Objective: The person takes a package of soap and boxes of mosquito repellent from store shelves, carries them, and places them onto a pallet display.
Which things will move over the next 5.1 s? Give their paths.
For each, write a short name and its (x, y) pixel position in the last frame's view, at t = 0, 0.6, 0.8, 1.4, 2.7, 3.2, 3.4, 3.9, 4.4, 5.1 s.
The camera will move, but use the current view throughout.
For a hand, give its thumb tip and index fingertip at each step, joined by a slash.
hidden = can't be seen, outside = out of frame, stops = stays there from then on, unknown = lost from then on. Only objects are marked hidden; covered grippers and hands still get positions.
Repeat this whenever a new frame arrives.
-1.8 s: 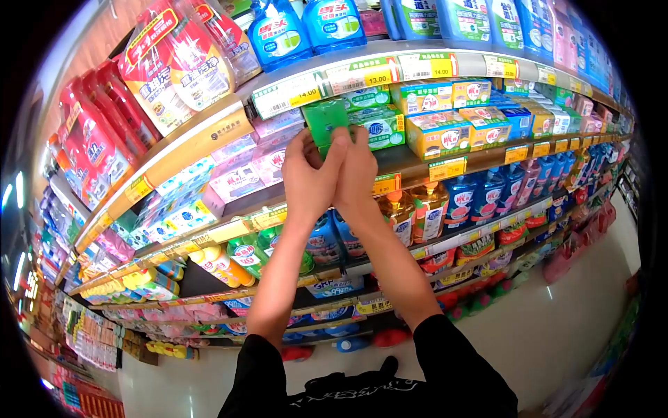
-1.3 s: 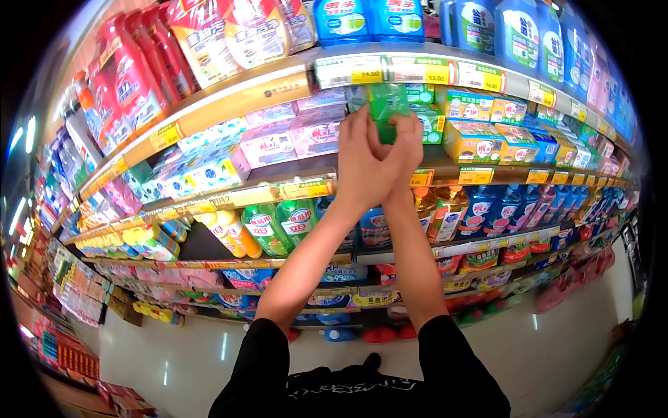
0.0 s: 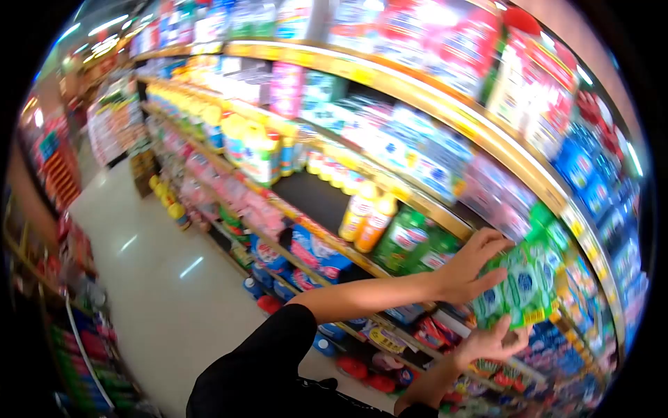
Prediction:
green soap multipack: (517, 287) (165, 207) (140, 187) (110, 160) (93, 139) (95, 128) (98, 124) (109, 112) (122, 105) (130, 96)
left hand: (501, 278)/(507, 238) (128, 212)/(136, 192) (116, 195)/(118, 183) (96, 160)/(98, 161) (87, 136)/(89, 141) (91, 126)/(92, 130) (94, 120)/(95, 125) (106, 109)/(106, 113) (119, 103)/(119, 106) (129, 93)/(128, 95)
right hand: (507, 315)/(516, 325) (179, 225)/(200, 197) (150, 200)/(163, 179) (112, 157)/(116, 151) (94, 131)/(97, 132) (96, 121)/(99, 122) (99, 118)/(102, 119) (111, 107)/(113, 108) (123, 99)/(125, 101) (132, 91)/(134, 93)

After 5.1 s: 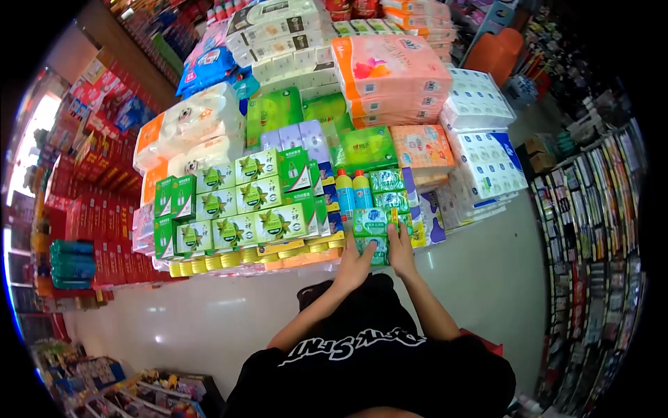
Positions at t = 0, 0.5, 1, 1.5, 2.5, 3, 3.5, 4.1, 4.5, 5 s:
green soap multipack: (372, 235) (360, 207) (359, 203) (362, 210) (362, 210) hidden hidden hidden hidden hidden
left hand: (373, 244)/(362, 228) (366, 201)/(345, 206) (372, 209)/(355, 196) (344, 279)/(332, 264) outside outside outside outside outside outside
right hand: (392, 225)/(394, 219) (373, 193)/(378, 187) (369, 197)/(375, 188) (366, 192)/(379, 184) (216, 412)/(208, 401) outside outside outside outside outside

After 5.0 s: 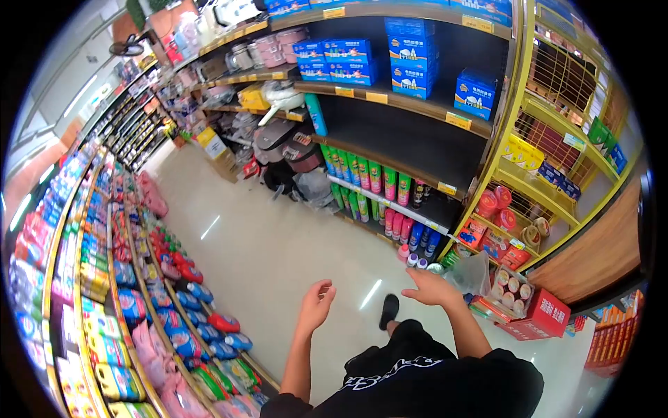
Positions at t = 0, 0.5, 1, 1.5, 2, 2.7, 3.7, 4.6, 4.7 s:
blue mosquito repellent box with colored bottles pictured: (348, 49) (348, 49) (348, 49) (344, 54) (405, 110) (561, 367) hidden hidden hidden
left hand: (333, 288)/(330, 282) (344, 184)/(340, 181) (327, 70)/(319, 65) (336, 66)/(325, 59) (379, 109)/(381, 97) (541, 345)/(567, 316) unknown
right hand: (403, 293)/(408, 271) (381, 165)/(388, 151) (358, 65)/(371, 57) (358, 64)/(367, 58) (412, 141)/(430, 136) (539, 380)/(534, 417) unknown

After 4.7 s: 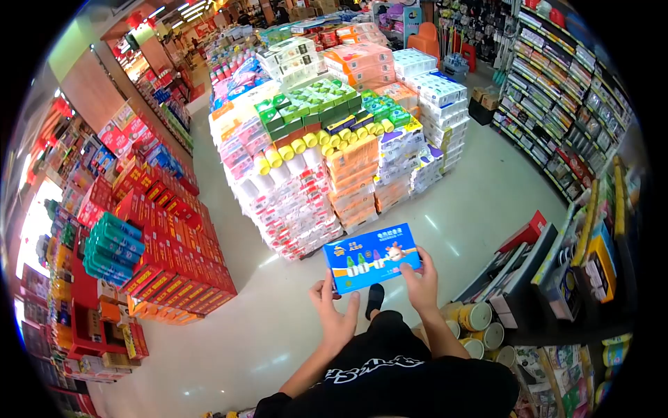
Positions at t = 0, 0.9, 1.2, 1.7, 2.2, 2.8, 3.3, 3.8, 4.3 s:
blue mosquito repellent box with colored bottles pictured: (373, 258) (329, 88) (318, 79) (308, 87) stops
left hand: (356, 297)/(327, 270) (322, 102)/(302, 95) (318, 87)/(298, 84) (308, 87)/(288, 90) (304, 127)/(277, 129) (325, 354)/(318, 390) outside outside unknown
right hand: (402, 265)/(413, 248) (348, 89)/(354, 82) (340, 76)/(340, 72) (334, 80)/(330, 78) (309, 88)/(304, 77) (282, 337)/(248, 334) outside outside unknown

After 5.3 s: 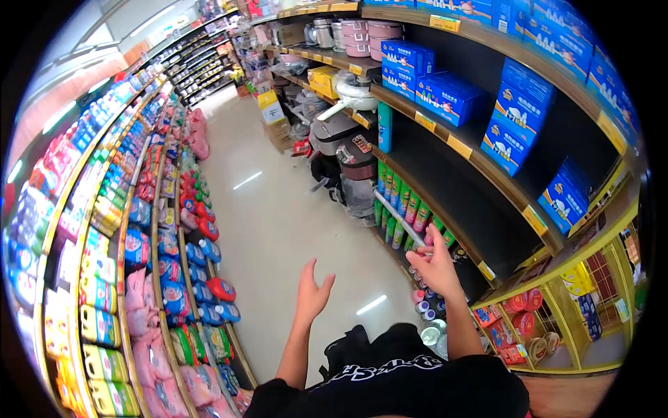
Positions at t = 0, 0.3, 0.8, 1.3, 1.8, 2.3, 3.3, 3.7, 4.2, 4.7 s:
blue mosquito repellent box with white bottles pictured: (403, 55) (403, 55) (403, 55) (400, 58) (422, 91) (421, 364) hidden hidden hidden hidden
left hand: (331, 275)/(313, 259) (354, 181)/(342, 166) (379, 83)/(371, 73) (387, 69)/(380, 56) (408, 106)/(398, 85) (398, 335)/(448, 289) unknown
right hand: (408, 257)/(428, 228) (403, 182)/(421, 167) (409, 91)/(424, 85) (401, 78)/(416, 70) (400, 119)/(430, 114) (386, 357)/(369, 416) unknown

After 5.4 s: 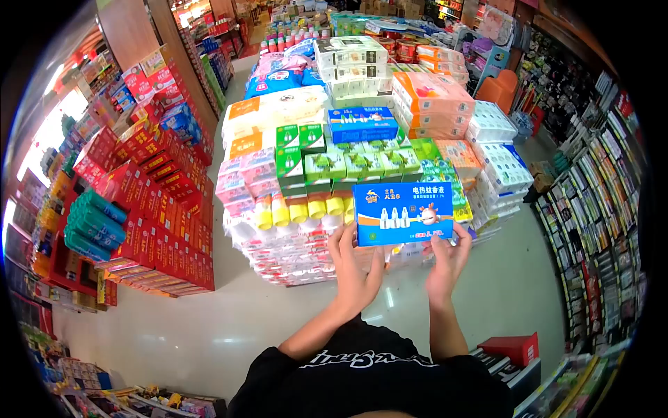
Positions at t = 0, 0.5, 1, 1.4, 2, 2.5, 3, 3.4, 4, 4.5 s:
blue mosquito repellent box with white bottles pictured: (404, 213) (382, 150) (380, 147) (383, 148) (382, 151) (379, 146) (379, 146) hidden hidden hidden
left hand: (377, 248)/(354, 221) (366, 160)/(350, 153) (361, 133)/(331, 121) (361, 137)/(343, 124) (363, 135)/(352, 127) (306, 186)/(290, 171) (171, 313)/(160, 310) (122, 302)/(122, 309) (92, 326)/(99, 330) (65, 317)/(69, 321)
right hand: (436, 236)/(449, 220) (419, 154)/(421, 152) (404, 132)/(404, 120) (397, 135)/(396, 119) (399, 135)/(401, 124) (330, 169)/(324, 148) (185, 320)/(162, 305) (137, 311)/(123, 306) (93, 316)/(89, 310) (73, 317)/(73, 314)

